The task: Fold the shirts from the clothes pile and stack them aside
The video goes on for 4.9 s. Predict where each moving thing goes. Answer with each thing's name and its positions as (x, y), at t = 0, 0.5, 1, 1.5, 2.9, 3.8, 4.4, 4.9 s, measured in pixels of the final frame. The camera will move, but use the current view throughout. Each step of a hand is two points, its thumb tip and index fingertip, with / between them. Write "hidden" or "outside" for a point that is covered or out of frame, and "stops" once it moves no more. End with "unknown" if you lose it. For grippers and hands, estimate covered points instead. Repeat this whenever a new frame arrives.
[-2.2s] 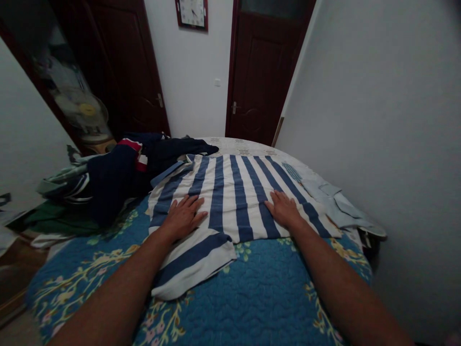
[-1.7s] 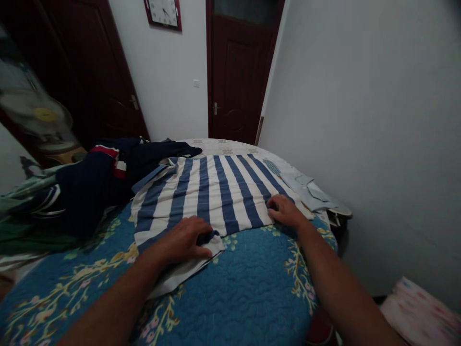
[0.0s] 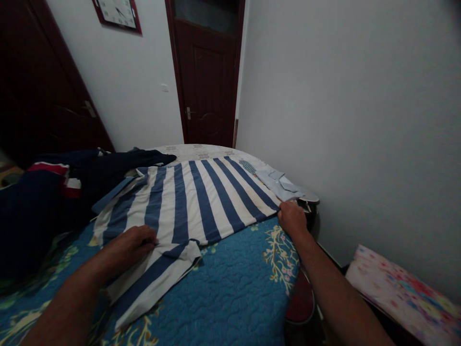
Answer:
left hand: (153, 246)/(154, 248) (161, 222)/(167, 223) (166, 214)/(155, 205) (159, 209)/(145, 204) (157, 208)/(144, 204) (158, 211)/(145, 206) (180, 221)/(176, 206) (181, 219)/(164, 206)
right hand: (281, 210)/(280, 210) (263, 201)/(262, 203) (186, 208)/(185, 199) (207, 191)/(210, 183) (230, 185)/(232, 179) (231, 179)/(234, 175) (197, 215)/(194, 206) (168, 203)/(167, 197)

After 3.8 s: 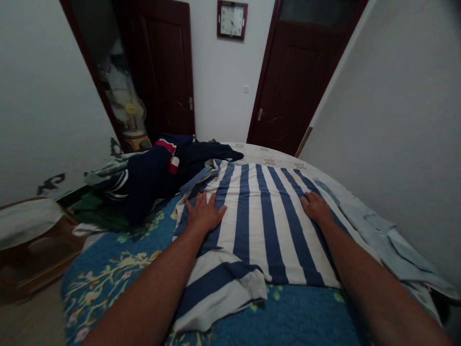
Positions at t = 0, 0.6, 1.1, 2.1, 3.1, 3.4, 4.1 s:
left hand: (224, 206)/(214, 195) (243, 227)/(241, 208) (244, 225)/(229, 202) (242, 223)/(227, 202) (227, 193)/(219, 184) (225, 188)/(216, 181) (206, 204)/(197, 191)
right hand: (302, 198)/(305, 193) (259, 228)/(256, 214) (233, 201)/(232, 193) (268, 216)/(268, 205) (289, 217)/(291, 208) (289, 218)/(291, 208) (303, 218)/(307, 211)

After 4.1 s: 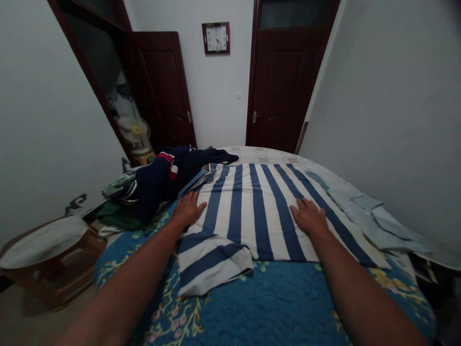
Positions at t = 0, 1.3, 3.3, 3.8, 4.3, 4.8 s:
blue and white striped polo shirt: (252, 210) (251, 207) (255, 185) stops
left hand: (204, 203)/(196, 193) (180, 250)/(191, 241) (196, 191)/(190, 195) (193, 191)/(188, 195) (189, 191)/(186, 196) (191, 189)/(189, 193)
right hand: (292, 206)/(297, 200) (386, 272)/(367, 251) (325, 193)/(326, 186) (319, 182)/(319, 185) (318, 183)/(319, 182) (326, 186)/(331, 179)

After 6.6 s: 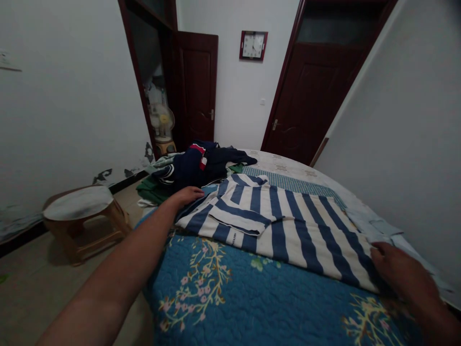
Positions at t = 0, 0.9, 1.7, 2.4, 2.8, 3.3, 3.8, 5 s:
left hand: (208, 196)/(206, 195) (202, 198)/(203, 192) (224, 198)/(222, 198) (220, 195)/(219, 194) (251, 219)/(248, 207) (239, 213)/(227, 202) (231, 210)/(221, 200) (226, 205)/(218, 198)
right hand: (370, 249)/(367, 248) (291, 220)/(286, 217) (288, 219)/(285, 213) (281, 222)/(275, 213) (279, 225)/(274, 219) (281, 224)/(280, 216) (290, 225)/(295, 215) (340, 235)/(347, 233)

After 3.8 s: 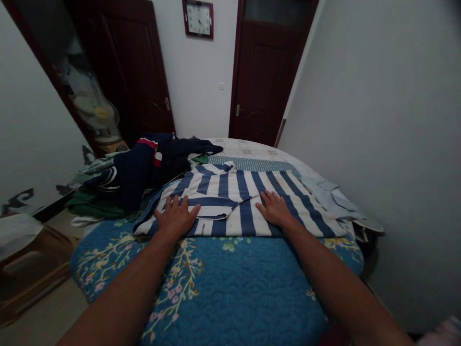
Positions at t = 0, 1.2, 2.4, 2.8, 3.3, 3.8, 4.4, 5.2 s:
left hand: (198, 204)/(187, 196) (191, 200)/(182, 195) (181, 191)/(175, 193) stops
right hand: (257, 203)/(261, 193) (297, 202)/(302, 198) (307, 200)/(304, 191) (319, 199)/(315, 190) (308, 198)/(306, 196) (304, 194)/(306, 191) (288, 199)/(289, 194) (353, 221)/(346, 214)

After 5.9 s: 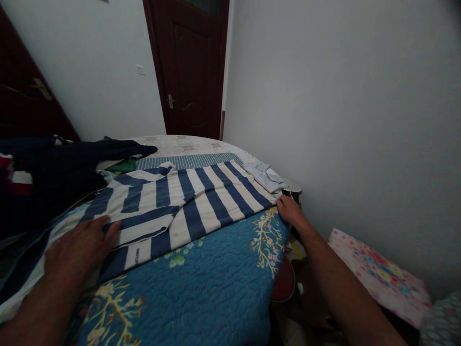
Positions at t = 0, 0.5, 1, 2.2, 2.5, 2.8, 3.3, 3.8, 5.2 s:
blue and white striped polo shirt: (184, 204) (184, 206) (185, 211) (185, 211) (184, 215) (183, 218) (187, 208) (189, 213) (192, 220)
right hand: (278, 201)/(277, 204) (277, 200)/(277, 203) (224, 197)/(223, 185) (234, 183)/(236, 180) (234, 183)/(236, 180) (235, 183)/(236, 180) (235, 183)/(236, 180) (236, 183)/(237, 180) (234, 167)/(235, 164)

